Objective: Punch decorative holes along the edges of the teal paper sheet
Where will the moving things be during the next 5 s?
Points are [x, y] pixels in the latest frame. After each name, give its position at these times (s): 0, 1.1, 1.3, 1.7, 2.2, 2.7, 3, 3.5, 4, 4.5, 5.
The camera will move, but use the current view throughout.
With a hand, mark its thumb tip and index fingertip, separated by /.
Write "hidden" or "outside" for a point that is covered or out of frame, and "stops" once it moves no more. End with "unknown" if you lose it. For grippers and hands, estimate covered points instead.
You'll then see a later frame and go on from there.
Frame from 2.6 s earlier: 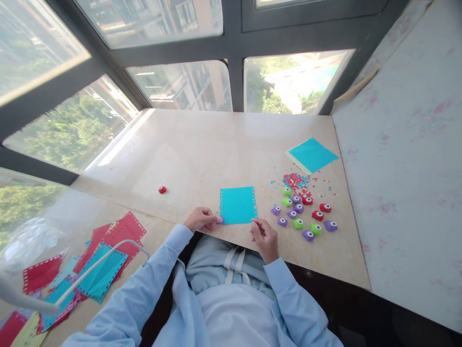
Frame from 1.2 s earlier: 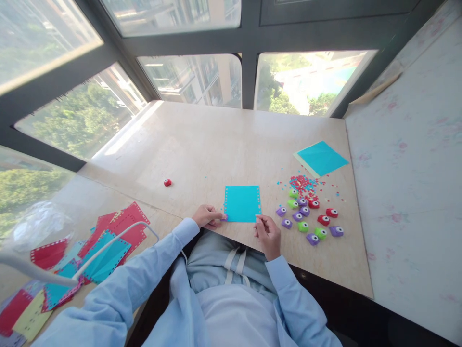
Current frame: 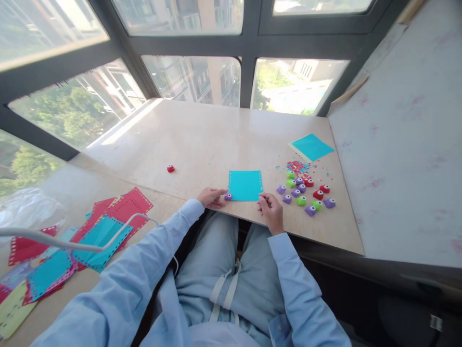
teal paper sheet with punched edges: [245, 186] [238, 179] [239, 179] [243, 188] [248, 191] [240, 174] [240, 175] [239, 178] [236, 176] [234, 177] [244, 178]
purple craft punch: [228, 197] [228, 193] [228, 192] [225, 192] [223, 190] [217, 182] [220, 184] [226, 190] [227, 190] [226, 191] [230, 192]
left hand: [230, 191]/[220, 197] [230, 197]/[228, 190] [231, 197]/[229, 190] [226, 193]/[227, 189] [223, 189]/[226, 189] [213, 180]/[220, 178] [217, 180]/[223, 181] [224, 186]/[229, 186] [227, 189]/[230, 189] [228, 194]/[229, 193] [231, 196]/[232, 190]
right hand: [260, 198]/[259, 197] [261, 198]/[260, 197] [260, 198]/[260, 198] [260, 198]/[260, 197] [271, 197]/[274, 195] [267, 197]/[269, 196] [264, 199]/[264, 197] [229, 193]/[228, 192] [228, 192]/[228, 195] [227, 195]/[229, 197] [231, 194]/[231, 195]

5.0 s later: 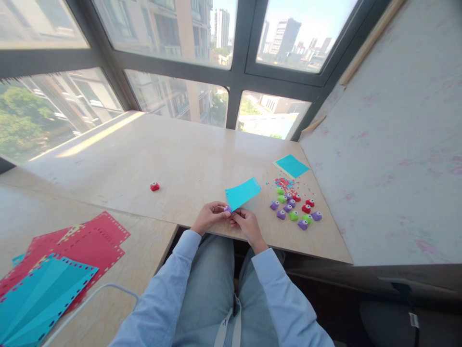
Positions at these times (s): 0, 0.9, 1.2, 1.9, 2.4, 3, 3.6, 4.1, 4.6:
teal paper sheet with punched edges: [243, 194] [247, 198] [249, 199] [249, 202] [249, 203] [249, 200] [248, 196] [252, 203] [257, 204]
left hand: [231, 214]/[229, 208] [235, 216]/[231, 209] [235, 216]/[233, 210] [236, 217]/[234, 210] [233, 219]/[231, 210] [231, 220]/[229, 200] [231, 218]/[225, 197] [233, 219]/[230, 200] [233, 217]/[233, 210]
right hand: [230, 212]/[229, 213] [238, 215]/[236, 211] [237, 215]/[236, 213] [237, 215]/[237, 214] [248, 212]/[248, 214] [244, 215]/[243, 212] [246, 214]/[246, 213] [255, 214]/[255, 216] [260, 218]/[261, 226]

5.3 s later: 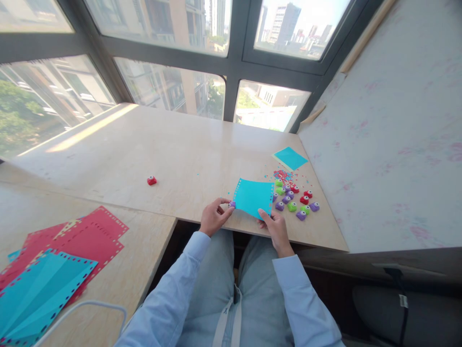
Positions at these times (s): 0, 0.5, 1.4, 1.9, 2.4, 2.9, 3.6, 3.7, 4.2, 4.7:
teal paper sheet with punched edges: [253, 198] [252, 200] [246, 196] [247, 196] [250, 199] [250, 197] [243, 192] [241, 194] [245, 231] [238, 231]
purple craft punch: [232, 204] [230, 205] [233, 208] [234, 209] [233, 207] [232, 205] [232, 201] [232, 201] [242, 197] [239, 203]
left hand: [233, 208]/[231, 204] [231, 211]/[230, 200] [234, 212]/[232, 201] [233, 212]/[232, 206] [231, 210]/[232, 205] [231, 205]/[230, 199] [229, 202]/[231, 200] [229, 204]/[230, 200] [216, 196]/[225, 198] [221, 195]/[226, 201]
right hand: [260, 210]/[259, 216] [259, 210]/[259, 215] [240, 220]/[246, 227] [235, 216]/[240, 221] [237, 216]/[239, 212] [238, 216]/[239, 205] [237, 202]/[238, 207] [237, 201]/[238, 206] [245, 200]/[244, 207] [241, 205]/[242, 212]

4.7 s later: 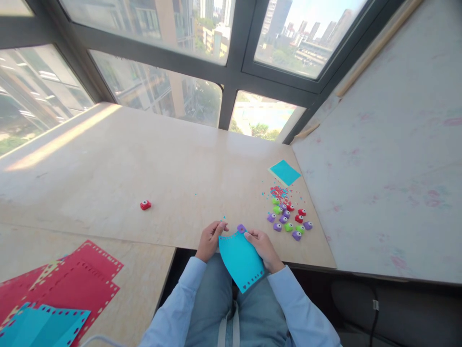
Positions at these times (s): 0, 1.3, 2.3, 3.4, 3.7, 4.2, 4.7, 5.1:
teal paper sheet with punched edges: [242, 259] [252, 217] [251, 226] [250, 233] [251, 233] [250, 238] stops
purple craft punch: [241, 228] [242, 203] [245, 202] [244, 207] [243, 206] [241, 211] [244, 210] [244, 209]
left hand: [224, 223]/[228, 227] [245, 204]/[241, 204] [233, 201]/[234, 201] [243, 207]/[239, 202] [244, 209]/[242, 204] [238, 217]/[243, 205] [245, 213]/[241, 204] [231, 199]/[232, 198]
right hand: [245, 234]/[244, 237] [262, 211]/[259, 203] [249, 205]/[246, 209] [248, 210]/[244, 213] [249, 208]/[244, 212] [247, 211]/[242, 215] [251, 212]/[245, 212] [252, 211]/[247, 212]

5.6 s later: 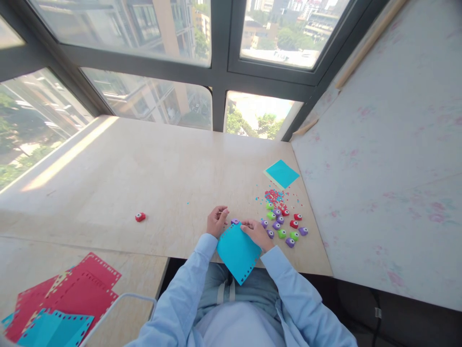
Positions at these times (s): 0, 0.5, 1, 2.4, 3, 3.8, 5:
teal paper sheet with punched edges: [239, 253] [237, 247] [245, 253] [246, 251] [246, 254] [229, 233] [232, 234]
purple craft punch: [235, 222] [233, 221] [236, 224] [234, 223] [230, 216] [221, 206] [225, 211]
left hand: [227, 210]/[227, 209] [232, 220]/[234, 213] [233, 231]/[238, 222] [234, 230]/[235, 222] [231, 222]/[232, 214] [224, 208]/[220, 205] [223, 207]/[223, 205]
right hand: [242, 226]/[240, 224] [235, 227]/[235, 219] [240, 227]/[239, 222] [244, 228]/[244, 226] [245, 229]/[245, 228] [236, 237]/[230, 232] [248, 252]/[239, 257]

